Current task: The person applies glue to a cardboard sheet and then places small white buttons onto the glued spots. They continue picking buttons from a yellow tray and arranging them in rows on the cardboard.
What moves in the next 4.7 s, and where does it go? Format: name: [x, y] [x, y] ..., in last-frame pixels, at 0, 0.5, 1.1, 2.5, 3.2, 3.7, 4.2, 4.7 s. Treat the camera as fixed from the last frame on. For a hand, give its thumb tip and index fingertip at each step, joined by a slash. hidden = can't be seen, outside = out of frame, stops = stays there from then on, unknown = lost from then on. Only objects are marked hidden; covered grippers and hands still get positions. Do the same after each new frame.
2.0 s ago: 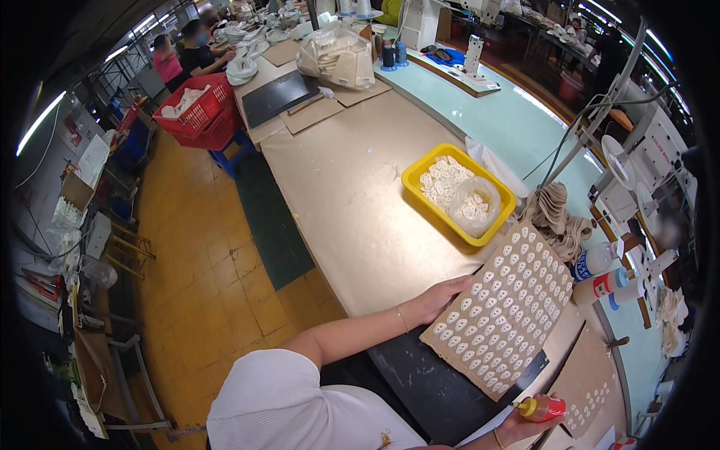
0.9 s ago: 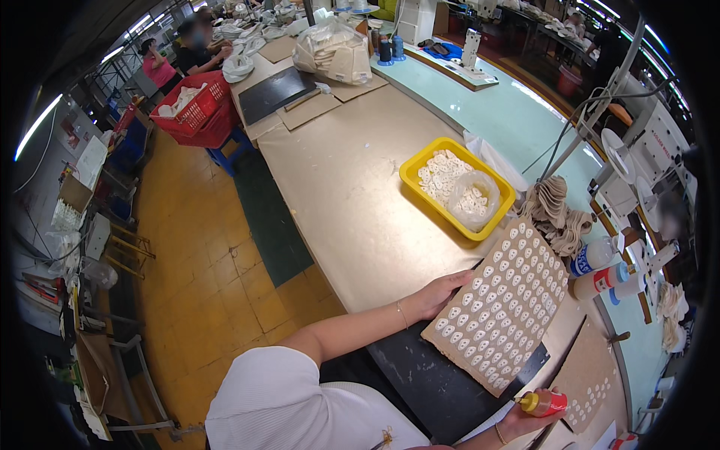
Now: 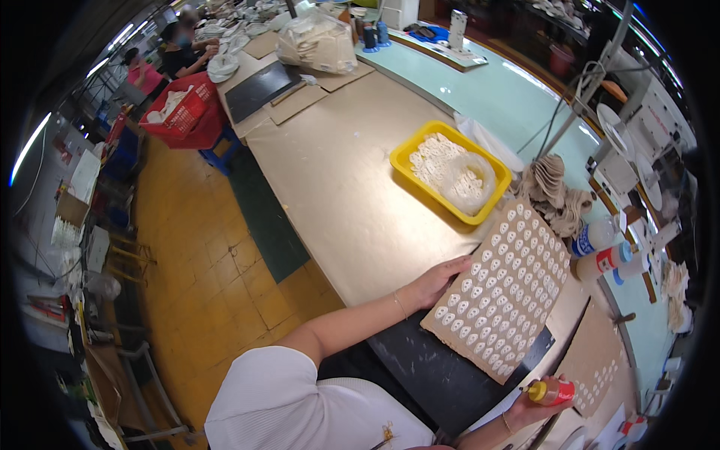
cardboard sheet fully covered with white buttons: [503, 292] [492, 289] stops
glue bottle with red label and yellow nozzle: [552, 391] [554, 391] [543, 377] [536, 381] [543, 376] [545, 377] [547, 377] [536, 390]
left hand: [468, 259]/[483, 260] [453, 254]/[467, 259] stops
right hand: [573, 399]/[566, 376] [569, 401]/[571, 383] [550, 376]/[554, 368] [525, 374]/[548, 375] [549, 375]/[556, 367] [555, 378]/[560, 369] [551, 372]/[559, 370] [542, 388]/[550, 384]

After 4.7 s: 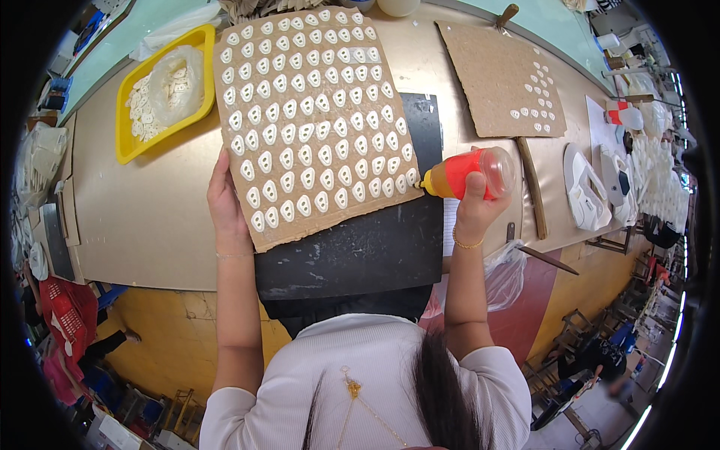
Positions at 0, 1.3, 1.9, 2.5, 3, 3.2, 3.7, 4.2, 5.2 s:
cardboard sheet fully covered with white buttons: [313, 118] [315, 110] [114, 235] [128, 239] [131, 232] [132, 229] [119, 244] stops
glue bottle with red label and yellow nozzle: [467, 175] [521, 150] [467, 141] [455, 144] [451, 143] [450, 145] [441, 147] [447, 154] [499, 201]
left hand: [222, 155]/[243, 138] [214, 174]/[228, 144] [126, 295]/[120, 280] [130, 296]/[127, 281] [126, 292]/[129, 273] [125, 288]/[135, 271] [100, 287]/[94, 289] [185, 135]/[192, 113] [319, 173]/[312, 147]
right hand: [470, 172]/[478, 152] [553, 145]/[533, 137] [501, 121]/[466, 107] [489, 118]/[453, 105] [486, 118]/[450, 106] [485, 120]/[449, 109] [479, 130]/[435, 117] [490, 139]/[441, 120] [544, 116]/[547, 120]

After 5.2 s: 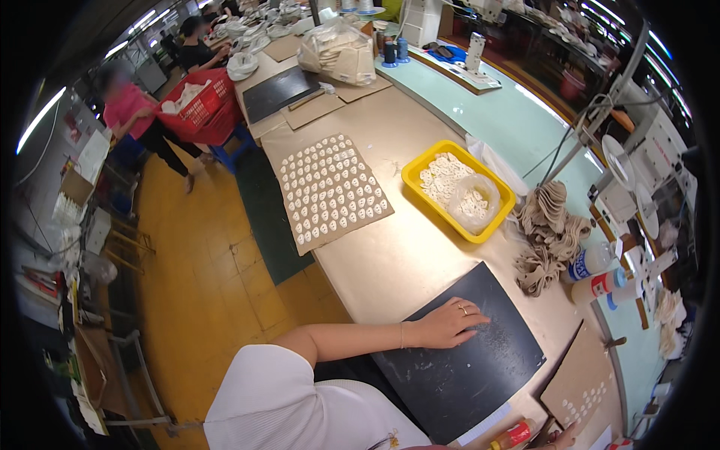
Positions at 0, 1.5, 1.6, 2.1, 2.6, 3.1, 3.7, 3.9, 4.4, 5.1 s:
cardboard sheet partly covered with white buttons: [579, 380] [462, 351] [460, 351] [454, 348] [463, 349] stops
handful of white buttons: hidden hidden hidden hidden hidden hidden [429, 169] [432, 166] [428, 160] [467, 256]
right hand: [576, 419]/[574, 424] [535, 371]/[527, 359] [527, 368]/[520, 357] [523, 367]/[529, 361] [514, 367]/[520, 361] [515, 365]/[523, 360] [521, 369]/[528, 364] [520, 369]/[526, 363] [516, 365]/[523, 360] [490, 320]/[498, 310]

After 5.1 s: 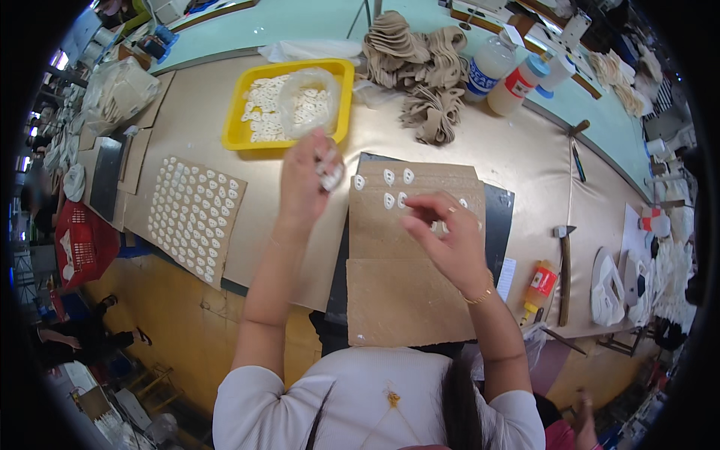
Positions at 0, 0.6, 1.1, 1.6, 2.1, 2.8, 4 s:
handful of white buttons: [330, 174] [382, 227] [386, 252] [379, 251] [361, 257] [356, 259] [356, 269]
small white button: hidden hidden hidden hidden [429, 202] [369, 184] [365, 179]
left hand: [315, 127]/[315, 153] [380, 184]/[382, 206] [389, 216]/[391, 233] [385, 216]/[381, 236] [365, 221]/[362, 243] [360, 224]/[372, 243] [364, 234]/[370, 271]
right hand: [408, 222]/[409, 204] [391, 240]/[395, 230] [389, 264]/[396, 252] [434, 216]/[440, 212] [429, 212]/[428, 194] [375, 182]/[376, 177] [378, 245]/[372, 231]

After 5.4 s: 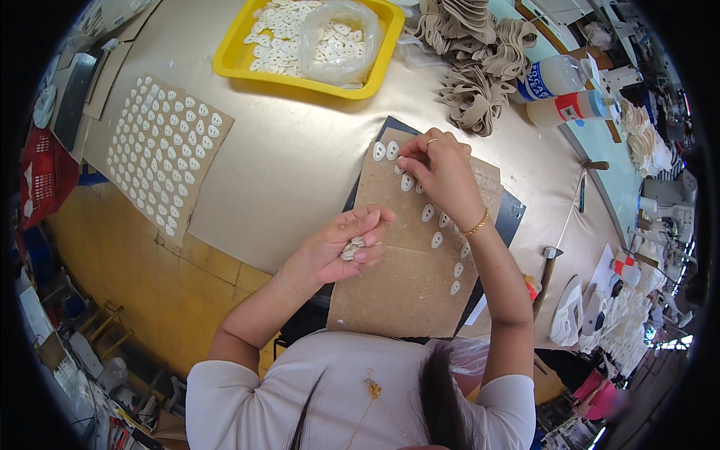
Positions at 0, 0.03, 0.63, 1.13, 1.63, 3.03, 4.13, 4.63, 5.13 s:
handful of white buttons: [352, 249] [352, 249] [364, 248] [386, 247] [390, 243] [375, 222] [358, 235] [367, 233] [368, 239]
small white button: hidden hidden hidden hidden hidden [466, 191] [442, 160] [449, 159] [449, 159]
left hand: [370, 212]/[389, 217] [370, 212]/[390, 217] [380, 210]/[394, 207] [397, 211]/[406, 199] [408, 209]/[423, 178] [381, 188]/[401, 194] [370, 204]/[380, 200] [376, 205]/[392, 199] [381, 213]/[376, 212]
right hand: [402, 163]/[409, 156] [402, 164]/[409, 155] [386, 236]/[387, 215] [403, 231]/[401, 223] [408, 229]/[400, 208] [465, 192]/[467, 181] [443, 162]/[445, 156] [443, 160]/[450, 148] [393, 220]/[395, 212]

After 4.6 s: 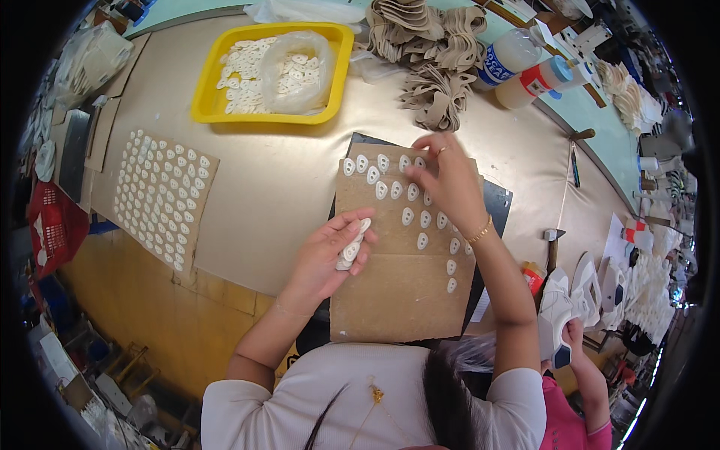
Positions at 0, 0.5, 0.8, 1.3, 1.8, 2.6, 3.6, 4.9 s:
handful of white buttons: [350, 250] [352, 255] [348, 253] [349, 251] [349, 258] [354, 254] [364, 264] [365, 261]
small white button: [364, 225] [370, 230] [429, 173] [431, 167] stops
small white button: hidden hidden [364, 229] [367, 230] [373, 237] [455, 169] [445, 167] [445, 167]
small white button: hidden hidden hidden hidden hidden hidden [378, 236] [456, 171]
left hand: [354, 222]/[370, 214] [360, 229]/[356, 229] [359, 228]/[359, 225] [358, 225]/[364, 220] [362, 228]/[366, 230] [352, 227]/[376, 222] [372, 236]/[391, 234] [376, 238]/[390, 226]
right hand: [414, 168]/[419, 155] [371, 233]/[375, 226] [428, 176]/[423, 166] [433, 165]/[434, 154] [385, 249]/[379, 237] [458, 170]/[454, 159] [428, 202]/[429, 179] [459, 181]/[454, 163]

